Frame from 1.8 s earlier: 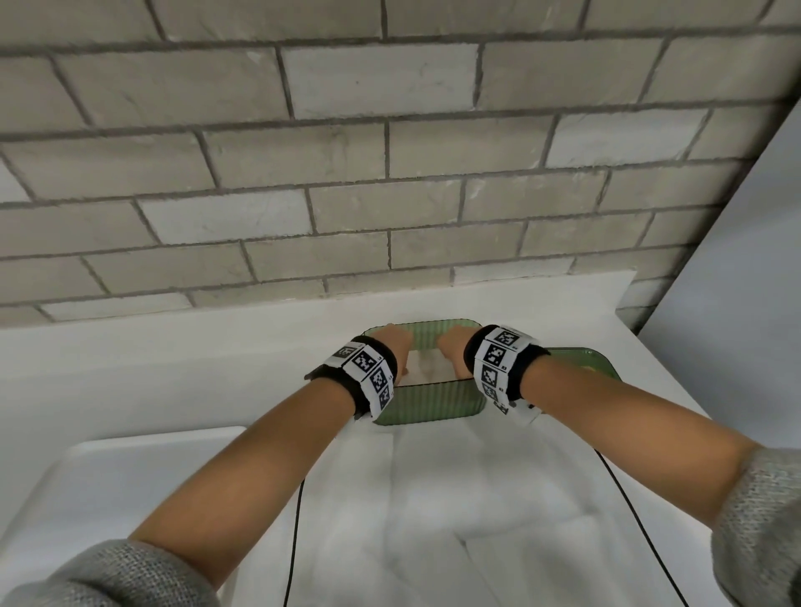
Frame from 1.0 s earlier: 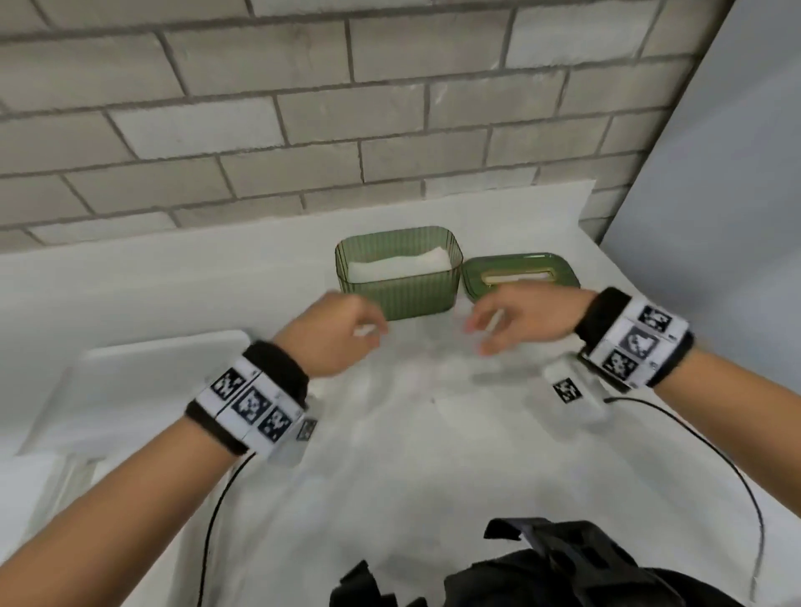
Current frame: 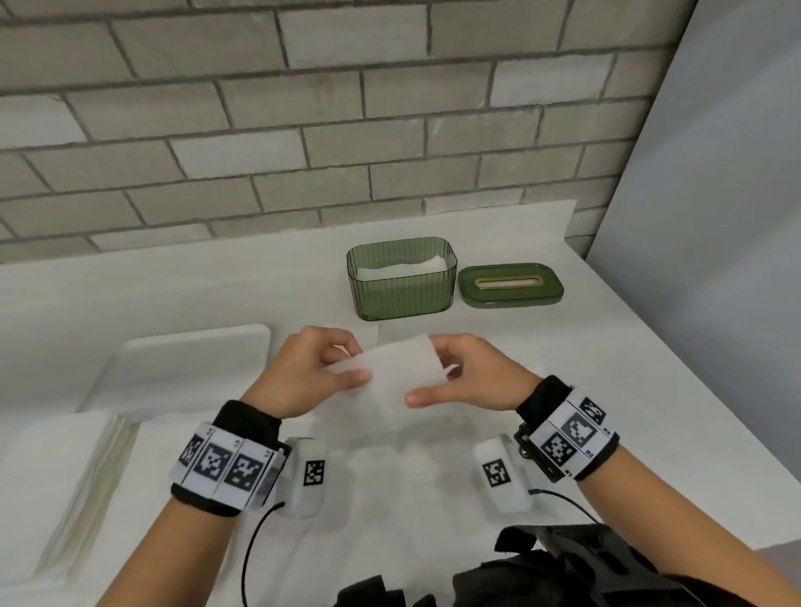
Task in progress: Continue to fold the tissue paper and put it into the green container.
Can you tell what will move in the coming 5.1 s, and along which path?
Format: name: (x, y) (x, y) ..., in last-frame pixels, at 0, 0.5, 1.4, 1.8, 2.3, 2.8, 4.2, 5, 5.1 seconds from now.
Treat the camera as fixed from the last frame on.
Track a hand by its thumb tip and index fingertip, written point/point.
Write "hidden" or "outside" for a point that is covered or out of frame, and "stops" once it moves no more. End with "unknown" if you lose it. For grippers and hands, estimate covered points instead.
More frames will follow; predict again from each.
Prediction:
white tissue sheets: (394, 375) (344, 382) (378, 350) (367, 376) (338, 375) (334, 402) (367, 337) (411, 338) (411, 336)
white tissue sheet: hidden hidden hidden hidden hidden (482, 411) (368, 334) (409, 332) (408, 330)
left hand: (375, 376)/(358, 370) (339, 371)/(306, 298) (312, 389)/(303, 333) (322, 327)/(352, 322) (339, 364)/(279, 293) (331, 389)/(319, 339) (361, 336)/(279, 271) (382, 348)/(388, 335) (381, 352)/(392, 331)
right hand: (404, 391)/(402, 366) (377, 358)/(385, 346) (410, 355)/(393, 278) (393, 398)/(374, 308) (411, 359)/(408, 303) (484, 415)/(472, 384) (395, 371)/(401, 326) (443, 339)/(437, 317) (448, 336)/(437, 319)

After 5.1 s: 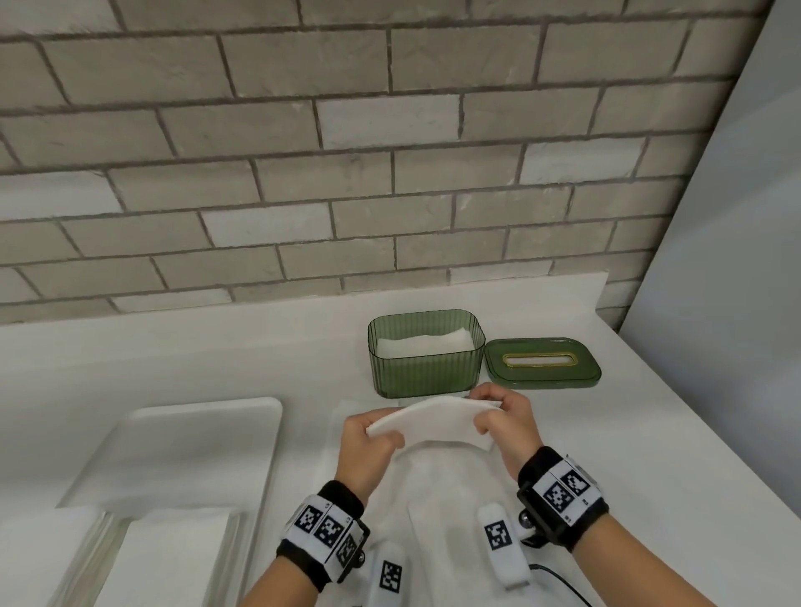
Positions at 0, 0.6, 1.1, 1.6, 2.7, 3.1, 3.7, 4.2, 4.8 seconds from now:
white tissue sheets: (434, 422) (421, 394) (378, 414) (365, 427) (410, 421) (438, 425) (451, 446) (451, 450) (424, 314)
white tissue sheet: (434, 422) (421, 394) (378, 414) (365, 427) (410, 421) (438, 425) (451, 446) (451, 450) (424, 314)
white tissue sheet: (448, 541) (455, 536) (460, 533) (484, 523) (414, 424) (438, 425) (451, 446) (451, 450) (424, 314)
left hand: (403, 446)/(416, 423) (396, 397)/(403, 385) (358, 406)/(310, 355) (354, 428)/(346, 382) (398, 417)/(333, 358) (415, 454)/(406, 431) (422, 468)/(427, 431) (432, 477)/(411, 452) (397, 323)/(391, 286)
right hand: (480, 433)/(467, 410) (438, 425)/(442, 393) (495, 549)/(464, 480) (494, 533)/(477, 499) (432, 469)/(434, 407) (477, 433)/(478, 413) (499, 460)/(487, 432) (493, 466)/(482, 444) (458, 309)/(469, 272)

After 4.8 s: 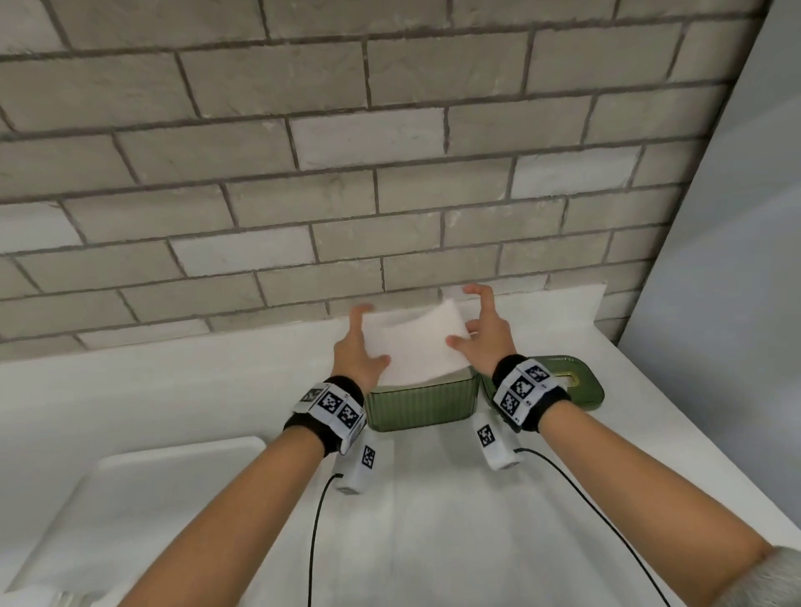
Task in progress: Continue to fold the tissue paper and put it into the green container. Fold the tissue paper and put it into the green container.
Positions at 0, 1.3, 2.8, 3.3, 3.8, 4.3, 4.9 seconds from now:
white tissue sheets: (416, 343) (423, 370) hidden hidden hidden hidden hidden
white tissue sheet: (416, 343) (423, 370) hidden hidden hidden hidden hidden
white tissue sheet: (416, 343) (423, 370) hidden hidden hidden hidden hidden
white tissue sheets: (352, 485) (352, 485) (402, 548) (425, 541) (428, 523) (415, 362) (429, 435)
left hand: (387, 354)/(378, 314) (410, 368)/(406, 387) (398, 541)/(384, 441) (403, 535)/(392, 520) (420, 556)/(394, 527) (393, 375)/(366, 363) (392, 453)/(371, 477)
right hand: (451, 336)/(461, 296) (429, 361)/(453, 380) (437, 525)/(429, 493) (460, 532)/(464, 495) (475, 532)/(460, 496) (451, 369)/(457, 339) (469, 441)/(473, 415)

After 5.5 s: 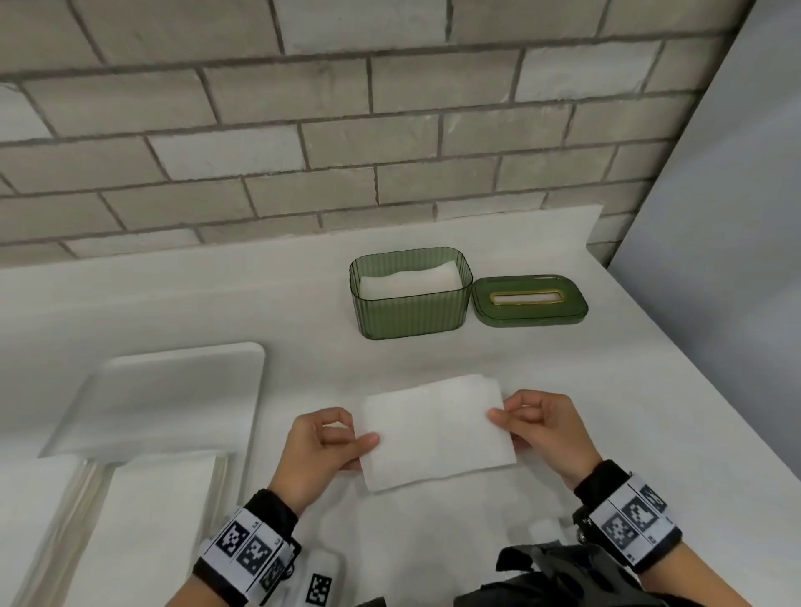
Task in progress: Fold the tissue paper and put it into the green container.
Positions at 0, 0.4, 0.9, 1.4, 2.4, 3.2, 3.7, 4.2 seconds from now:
white tissue sheets: (436, 431) (437, 432) (434, 423) (525, 383) (425, 454) (390, 457) (396, 382) (416, 356)
left hand: (373, 437)/(353, 444) (376, 433)/(359, 440) (365, 427)/(341, 422) (356, 462)/(350, 428) (380, 451)/(383, 429) (386, 457)/(360, 365) (368, 394)/(365, 373) (407, 377)/(393, 362)
right hand: (491, 416)/(501, 420) (501, 418)/(512, 422) (517, 410)/(521, 409) (575, 368)/(585, 358) (472, 430)/(479, 405) (448, 450)/(456, 389) (421, 399)/(425, 366) (417, 377)/(429, 342)

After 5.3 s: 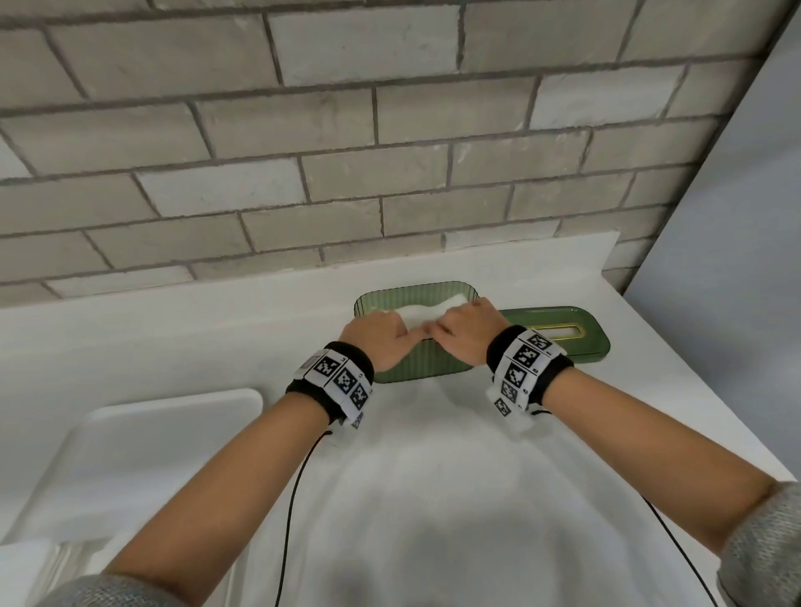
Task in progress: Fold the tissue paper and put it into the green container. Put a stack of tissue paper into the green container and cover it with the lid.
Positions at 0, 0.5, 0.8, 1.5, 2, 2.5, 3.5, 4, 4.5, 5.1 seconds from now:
green ribbed container: (418, 330) (419, 343) (418, 409) (432, 494) (405, 533) (414, 581) stops
green slotted lid: (551, 334) (551, 334) (551, 334) (541, 338) (570, 441) (596, 469) stops
white tissue sheets: (423, 314) (418, 332) hidden hidden hidden hidden hidden hidden hidden hidden
left hand: (427, 324)/(389, 356) (409, 377)/(380, 369) (409, 455)/(373, 441) (395, 565)/(407, 544) (339, 602)/(373, 593) outside/(409, 596) outside outside outside outside
right hand: (429, 322)/(450, 342) (461, 375)/(443, 359) (471, 446)/(456, 431) (539, 373)/(527, 344) (567, 493)/(541, 447) (442, 573)/(497, 573) outside outside outside outside

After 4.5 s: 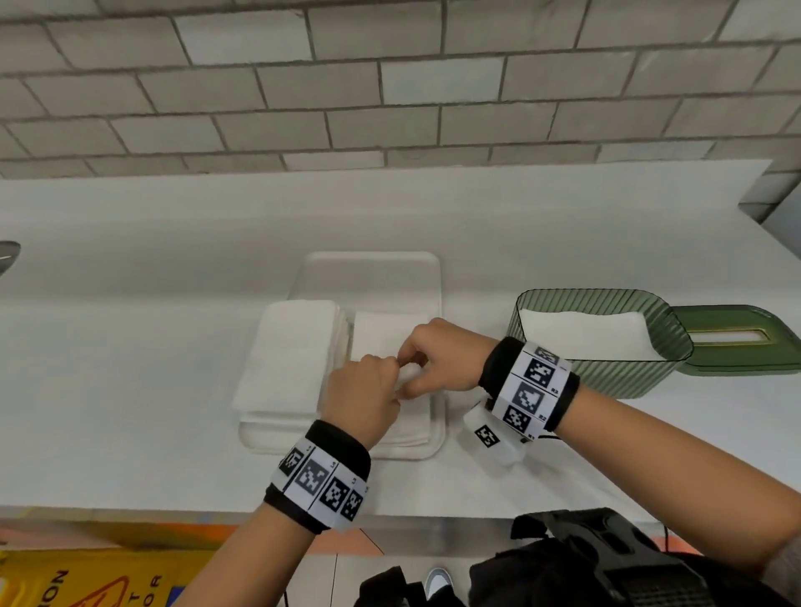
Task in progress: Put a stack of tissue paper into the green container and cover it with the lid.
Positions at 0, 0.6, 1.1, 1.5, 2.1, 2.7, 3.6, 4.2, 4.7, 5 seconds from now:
stack of white tissues: (390, 369) (439, 320) (576, 414) (597, 451) (592, 433) (596, 428) (601, 324) (597, 331) (611, 328) (611, 328)
left hand: (394, 383)/(388, 369) (438, 335)/(425, 313) (611, 444)/(580, 400) (615, 476)/(599, 425) (608, 471)/(592, 417) (599, 463)/(579, 417) (570, 317)/(556, 286) (570, 345)/(570, 334) (490, 379)/(473, 391) (418, 429)/(407, 435)
right hand: (397, 398)/(404, 382) (499, 313)/(514, 262) (643, 454)/(635, 399) (653, 480)/(673, 440) (641, 466)/(655, 427) (651, 470)/(651, 422) (659, 317)/(651, 280) (659, 349)/(632, 321) (499, 339)/(511, 355) (378, 392)/(398, 331)

